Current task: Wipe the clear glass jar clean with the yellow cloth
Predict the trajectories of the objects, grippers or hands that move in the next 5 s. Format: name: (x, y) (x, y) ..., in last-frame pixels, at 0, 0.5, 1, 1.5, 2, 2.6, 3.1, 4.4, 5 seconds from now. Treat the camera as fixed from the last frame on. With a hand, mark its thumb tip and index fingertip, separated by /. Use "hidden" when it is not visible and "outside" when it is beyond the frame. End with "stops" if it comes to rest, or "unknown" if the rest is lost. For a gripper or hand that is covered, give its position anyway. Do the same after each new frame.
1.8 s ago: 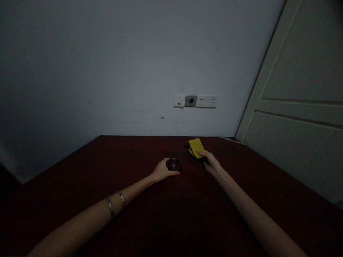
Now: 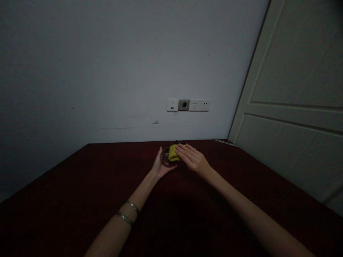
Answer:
yellow cloth: (175, 152) (176, 159) (173, 161) (171, 164) (170, 161) (169, 156) (169, 162) (168, 160) (177, 152)
clear glass jar: (168, 157) (169, 161) (169, 160) (168, 160) (165, 156) (166, 160) (168, 164) (166, 160) (166, 158)
left hand: (162, 148)/(173, 151) (167, 150)/(176, 157) (167, 150)/(172, 153) (166, 151)/(172, 153) (164, 145)/(172, 148) (168, 148)/(176, 157) (168, 150)/(178, 164) (164, 148)/(170, 156) unknown
right hand: (184, 158)/(175, 153) (181, 169)/(171, 166) (178, 174)/(168, 162) (171, 169)/(166, 163) unknown

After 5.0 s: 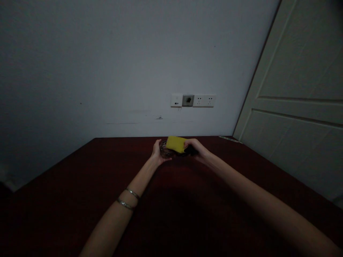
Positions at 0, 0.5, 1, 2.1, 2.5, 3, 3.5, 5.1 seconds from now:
yellow cloth: (177, 145) (192, 139) (170, 149) (168, 148) (168, 152) (170, 156) (191, 143) (169, 155)
right hand: (182, 147)/(179, 147) (193, 142)/(191, 135) (180, 159)/(170, 156) (172, 158)/(164, 152) (173, 160)/(164, 152) (171, 159)/(163, 150) (196, 143)/(193, 143) (176, 164)/(167, 164)

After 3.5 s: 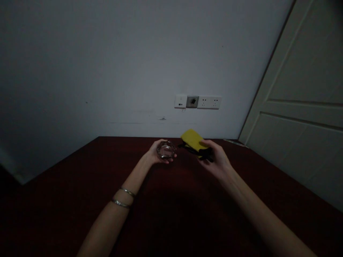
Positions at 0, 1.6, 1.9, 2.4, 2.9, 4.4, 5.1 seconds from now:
yellow cloth: (194, 142) (170, 154) (173, 156) (171, 155) (173, 154) (180, 155) (173, 155)
clear glass jar: (166, 151) (169, 155) (172, 151) (168, 149) (166, 148) (167, 155) (172, 147)
left hand: (168, 141)/(175, 150) (173, 145)/(176, 153) (172, 140)/(172, 146) (165, 139)/(170, 143) (165, 139)/(170, 142) (178, 147)/(177, 158) (177, 137)/(177, 144)
right hand: (200, 143)/(196, 142) (178, 164)/(168, 163) (183, 162)/(174, 164) (172, 157)/(167, 153) (178, 158)/(170, 148) (179, 167)/(169, 158) (176, 162)/(168, 156)

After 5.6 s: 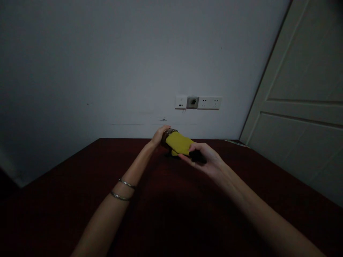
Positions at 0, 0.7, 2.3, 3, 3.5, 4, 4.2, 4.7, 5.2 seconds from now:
yellow cloth: (180, 144) (179, 127) (175, 129) (186, 120) (176, 125) (174, 125) (170, 127) (164, 133) (173, 142)
left hand: (168, 125)/(173, 132) (166, 127)/(176, 133) (159, 128)/(164, 127) (158, 130)/(166, 128) (163, 129)/(171, 129) (166, 131)/(174, 132) (165, 132)/(172, 134) (164, 131)/(170, 132) (171, 132)/(175, 134)
right hand: (189, 150)/(174, 143) (186, 136)/(177, 117) (189, 144)/(168, 127) (192, 128)/(183, 107) (174, 132)/(172, 115) (177, 129)/(172, 121) (173, 135)/(166, 124) (173, 143)/(160, 134) (185, 152)/(171, 147)

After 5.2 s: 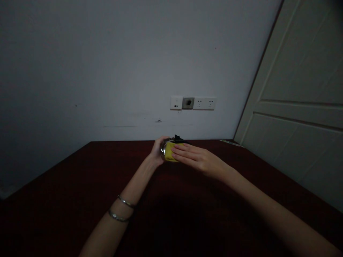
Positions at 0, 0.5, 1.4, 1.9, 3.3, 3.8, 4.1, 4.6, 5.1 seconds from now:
yellow cloth: (173, 151) (180, 141) (175, 144) (174, 141) (175, 142) (169, 148) (166, 153) (175, 138) (165, 145)
clear glass jar: (167, 150) (171, 157) (173, 154) (167, 140) (173, 152) (165, 145) (165, 145) (174, 152) (169, 149)
left hand: (169, 138)/(173, 140) (175, 144)/(184, 160) (170, 134)/(181, 148) (157, 131)/(169, 133) (166, 136)/(181, 147) (154, 137)/(166, 140) (155, 139)/(167, 140) (163, 138)/(175, 143) (160, 137)/(165, 142)
right hand: (186, 162)/(170, 157) (191, 153)/(181, 144) (183, 152)/(171, 143) (184, 150)/(170, 140) (182, 151)/(171, 140) (175, 155)/(165, 145) (166, 156)/(159, 148) (178, 145)/(174, 134) (171, 154)/(161, 143)

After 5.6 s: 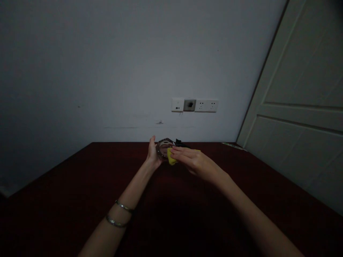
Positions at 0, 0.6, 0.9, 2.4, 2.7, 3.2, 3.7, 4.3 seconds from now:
yellow cloth: (173, 155) (174, 150) (174, 149) (183, 153) (182, 151) (177, 152) (177, 154) (177, 160)
clear glass jar: (166, 149) (170, 159) (171, 157) (164, 146) (163, 146) (163, 148) (167, 150) (169, 151)
left hand: (155, 137)/(168, 143) (169, 141)/(183, 155) (165, 138)/(180, 151) (153, 138)/(166, 140) (154, 140)/(166, 139) (155, 144)/(166, 141) (157, 141)/(167, 142) (160, 142)/(173, 144)
right hand: (182, 160)/(168, 155) (178, 160)/(167, 152) (183, 155)/(172, 149) (186, 145)/(187, 145) (186, 144)/(188, 143) (183, 148)/(185, 147) (182, 145)/(180, 146) (176, 148)/(174, 149)

